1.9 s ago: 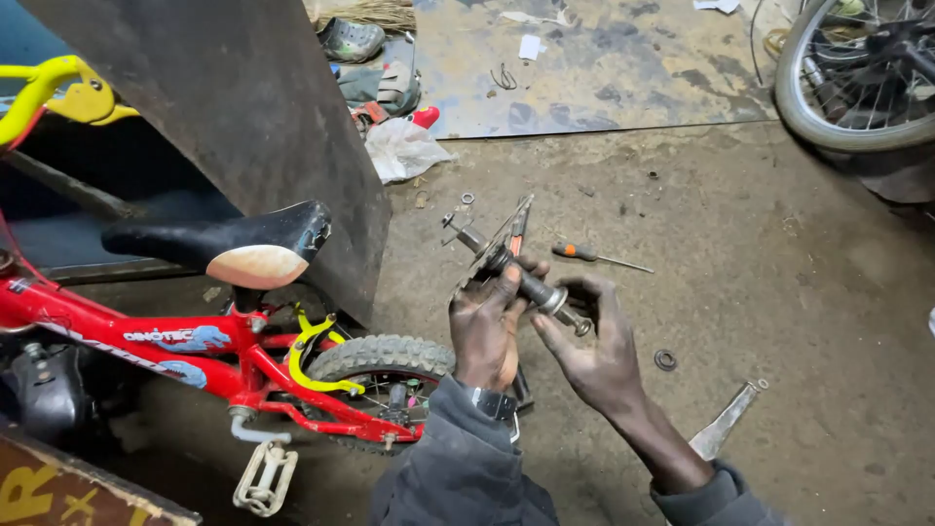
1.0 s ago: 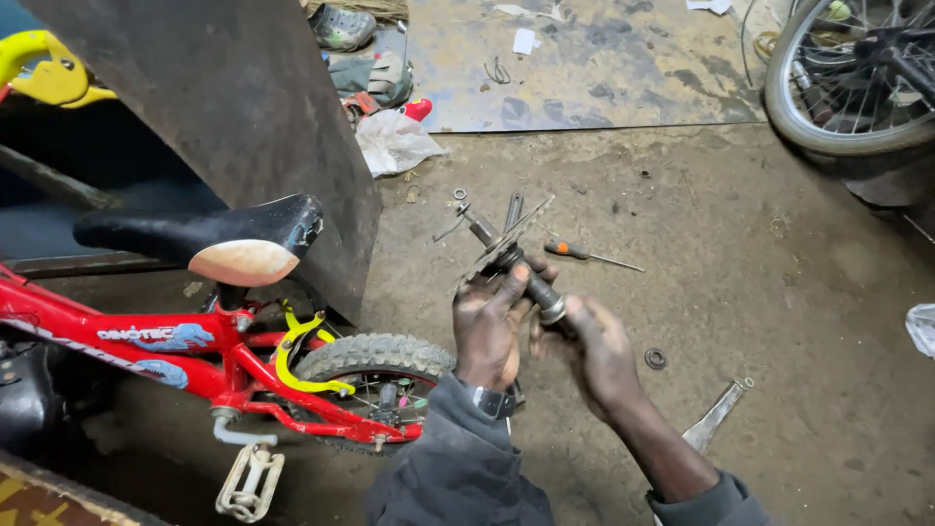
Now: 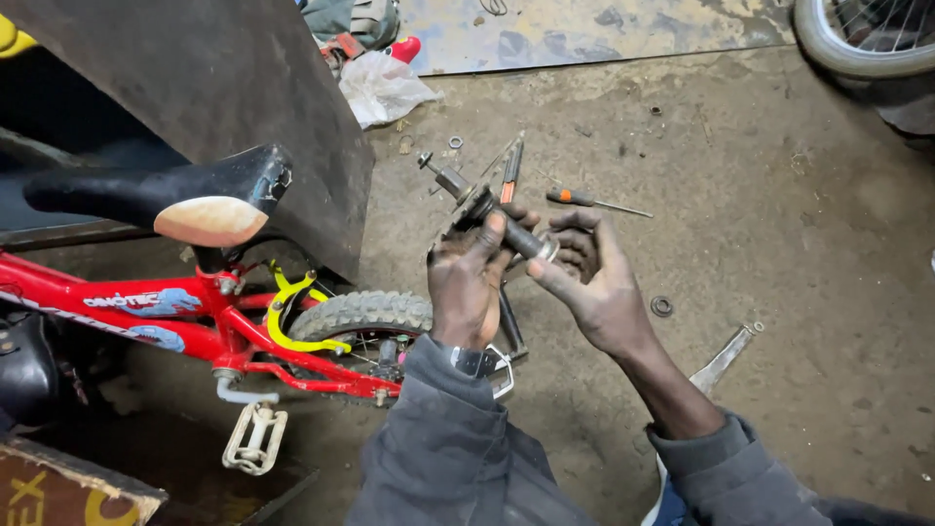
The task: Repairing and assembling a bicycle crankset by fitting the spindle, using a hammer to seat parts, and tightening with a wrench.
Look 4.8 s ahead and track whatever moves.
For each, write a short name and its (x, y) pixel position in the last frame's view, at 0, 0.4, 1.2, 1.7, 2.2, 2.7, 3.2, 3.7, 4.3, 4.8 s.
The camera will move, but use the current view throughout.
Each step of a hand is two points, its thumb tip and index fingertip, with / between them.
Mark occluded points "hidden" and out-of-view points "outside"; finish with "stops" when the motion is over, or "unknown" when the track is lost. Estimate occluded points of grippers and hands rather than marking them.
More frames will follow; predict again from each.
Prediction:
crank spindle with black chainring: (479, 207) (486, 207) (498, 208) (499, 207) (497, 205) (495, 205) (493, 210) (493, 211) (502, 207) (520, 198)
silver bearing cup: (545, 248) (549, 254) (552, 262) (553, 263) (550, 265) (547, 266) (539, 274) (539, 281) (559, 265) (591, 277)
left hand: (502, 222)/(508, 209) (503, 219)/(500, 203) (521, 223)/(520, 211) (516, 216)/(528, 213) (517, 218)/(523, 213) (513, 220)/(522, 219) (510, 218)/(515, 217) (515, 224)/(511, 228) (524, 231)/(496, 234) (545, 240)/(545, 228)
right hand: (527, 270)/(557, 220) (533, 264)/(558, 231) (558, 253)/(568, 228) (582, 235)/(549, 228) (569, 244)/(554, 236) (581, 243)/(551, 239) (553, 260)/(559, 237) (554, 257)/(558, 238) (579, 243)/(545, 251) (615, 251)/(566, 256)

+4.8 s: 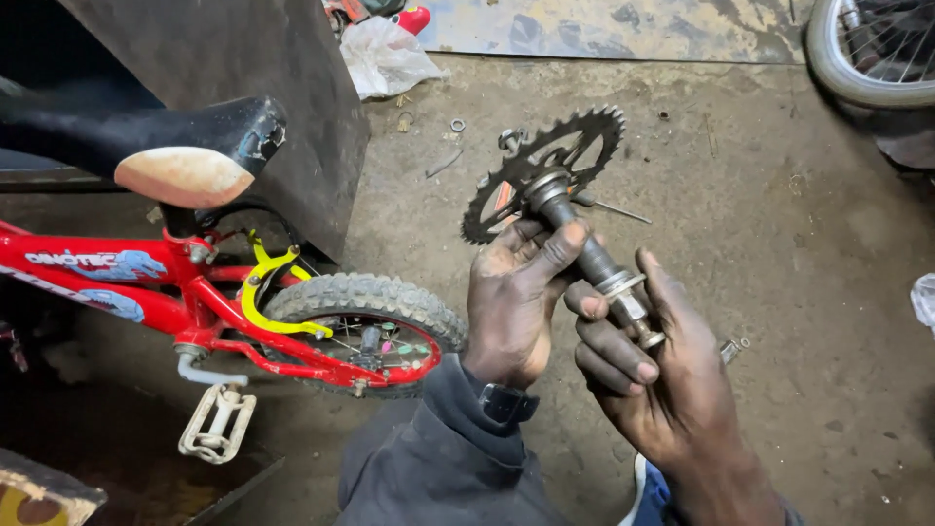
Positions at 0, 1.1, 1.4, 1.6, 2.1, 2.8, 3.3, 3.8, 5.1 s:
crank spindle with black chainring: (546, 190) (573, 202) (573, 204) (574, 204) (571, 200) (558, 205) (506, 195) (500, 191) (497, 189)
silver bearing cup: (619, 286) (642, 324) (647, 326) (647, 328) (655, 320) (644, 308) (541, 303) (550, 291) (562, 283)
left hand: (569, 240)/(568, 226) (572, 258)/(576, 243) (576, 264)/(580, 242) (576, 263)/(580, 238) (573, 258)/(578, 237) (575, 255)/(558, 235) (539, 233)/(502, 222) (536, 220)/(500, 224) (528, 219)/(494, 219)
right hand: (649, 260)/(593, 260) (637, 258)/(601, 215) (633, 264)/(587, 220) (629, 264)/(588, 220) (631, 260)/(597, 215) (650, 240)/(592, 212) (559, 287)/(564, 246) (580, 263)/(576, 241) (596, 262)/(584, 227)

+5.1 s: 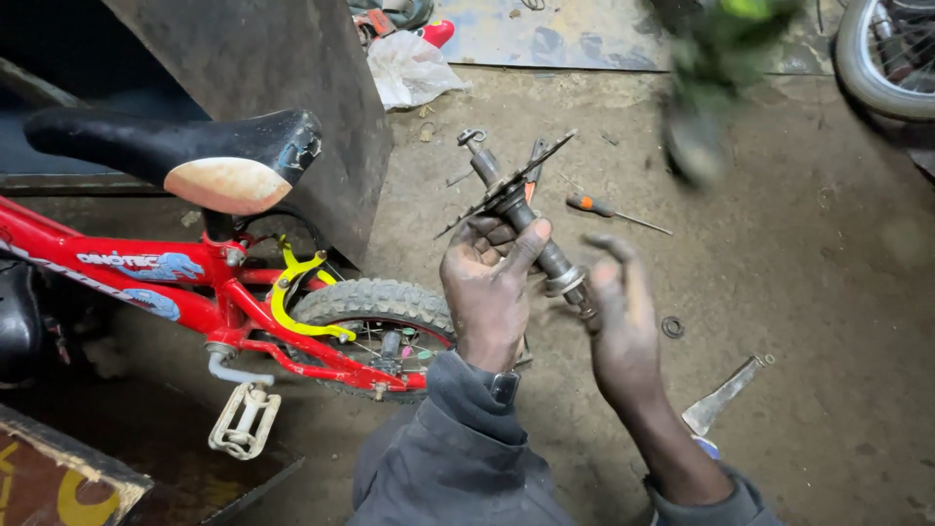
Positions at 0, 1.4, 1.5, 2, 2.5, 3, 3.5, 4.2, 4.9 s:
crank spindle with black chainring: (510, 197) (475, 197) (482, 199) (488, 200) (508, 200) (511, 203) (516, 207) (512, 206) (533, 219)
silver bearing cup: (564, 281) (560, 314) (545, 322) (528, 330) (527, 334) (532, 342) stops
dark bearing ring: (672, 326) (672, 326) (672, 326) (672, 326) (672, 326) (672, 326) (676, 307) (586, 307) (576, 333)
left hand: (539, 225)/(506, 226) (502, 219)/(474, 225) (508, 223)/(480, 226) (513, 225)/(484, 228) (534, 224)/(504, 225) (535, 228)/(504, 227) (539, 230)/(509, 232) (536, 231)/(505, 230) (551, 242)/(522, 229)
right hand: (605, 268)/(594, 234) (538, 326)/(553, 300) (528, 336)/(542, 306) (524, 348)/(535, 316) (520, 351)/(539, 320) (646, 308)/(674, 304) (656, 319)/(674, 315) (573, 311)/(583, 307) (586, 260)/(566, 244)

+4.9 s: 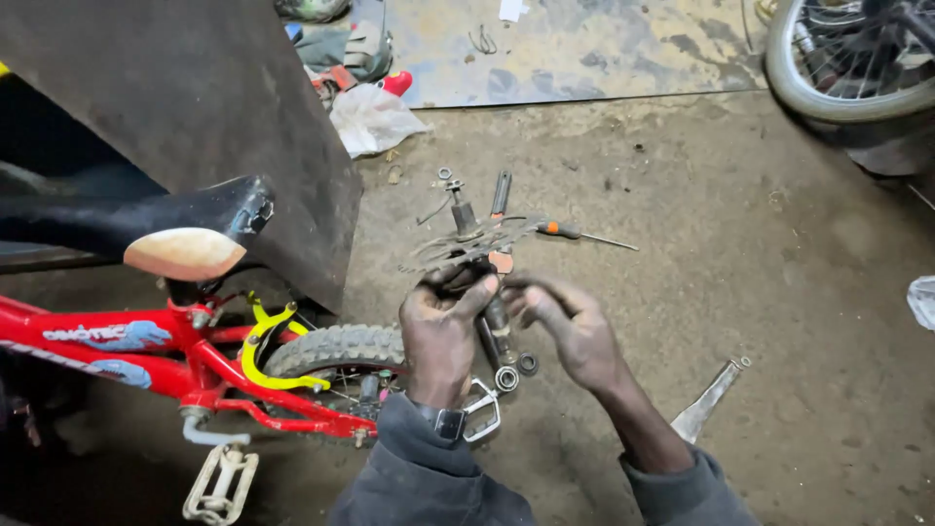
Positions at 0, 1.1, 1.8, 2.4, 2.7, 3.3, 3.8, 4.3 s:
crank spindle with black chainring: (475, 256) (501, 258) (605, 291) (618, 291) (618, 296) (619, 303) (639, 317) (636, 334)
left hand: (492, 277)/(466, 266) (438, 249)/(465, 233) (540, 272)/(573, 270) (569, 265)/(585, 249) (587, 281)/(585, 264) (589, 287)/(575, 273) (614, 324)/(606, 303) (614, 341)/(608, 340)
right hand: (529, 290)/(510, 275) (556, 273)/(565, 303) (609, 326)/(604, 278) (628, 327)/(642, 299) (635, 331)/(639, 294) (639, 341)/(641, 275) (684, 344)/(678, 328) (656, 370)/(645, 309)

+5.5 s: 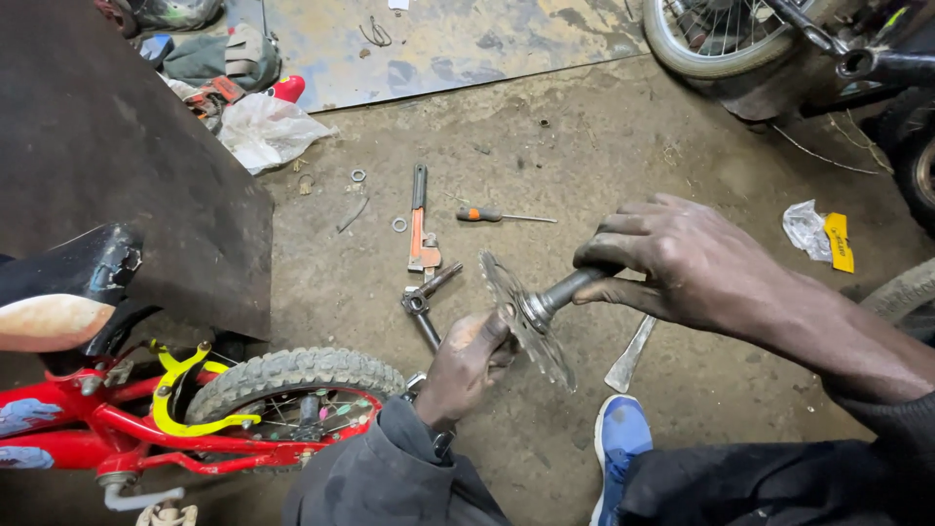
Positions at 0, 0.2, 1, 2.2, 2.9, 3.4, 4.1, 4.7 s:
crank spindle with black chainring: (532, 314) (528, 310) (521, 304) (538, 304) (522, 304) (504, 297) (486, 267) (476, 267)
left hand: (500, 315)/(516, 343) (501, 320)/(519, 318) (499, 318)/(504, 305) (519, 321)/(505, 305) (498, 309)/(495, 298) (482, 299)/(473, 268) (519, 291)/(526, 296) (482, 300)/(498, 298)
right hand: (591, 301)/(587, 266) (589, 298)/(587, 262) (592, 290)/(585, 249) (587, 313)/(581, 281) (580, 321)/(580, 300) (572, 326)/(571, 307) (526, 331)/(522, 295) (622, 375)/(614, 359)

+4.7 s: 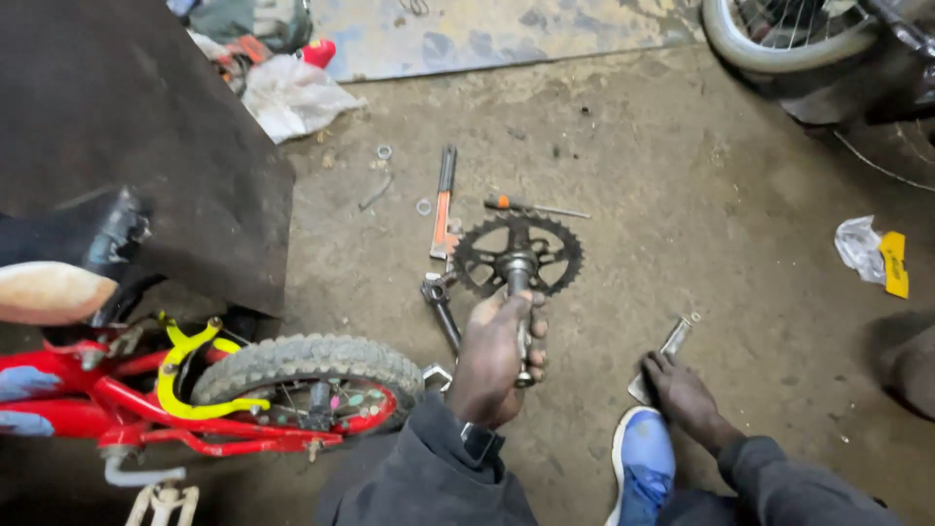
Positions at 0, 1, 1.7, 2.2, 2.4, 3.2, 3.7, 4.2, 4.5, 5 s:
crank spindle with black chainring: (517, 263) (475, 242) (437, 237) (437, 232) (435, 238) (439, 232) (435, 235) (437, 230) (433, 229) (421, 223)
flat tapered steel tool: (660, 359) (636, 264) (511, 301) (520, 282) (537, 289) (505, 314) (598, 287) (506, 310) (558, 278) (527, 307)
left hand: (522, 300)/(539, 298) (478, 276)/(497, 280) (429, 270)/(469, 279) (430, 266)/(468, 275) (431, 268)/(466, 278) (434, 268)/(475, 277) (429, 271)/(468, 282) (431, 266)/(473, 275) (426, 266)/(468, 276) (415, 260)/(455, 271)
right hand: (652, 383)/(644, 366) (605, 271)/(597, 232) (525, 325)/(516, 306) (537, 323)/(537, 273) (539, 324)/(531, 288) (522, 338)/(517, 297) (568, 322)/(551, 299) (511, 334)/(501, 292) (533, 328)/(521, 326) (510, 337)/(496, 297)

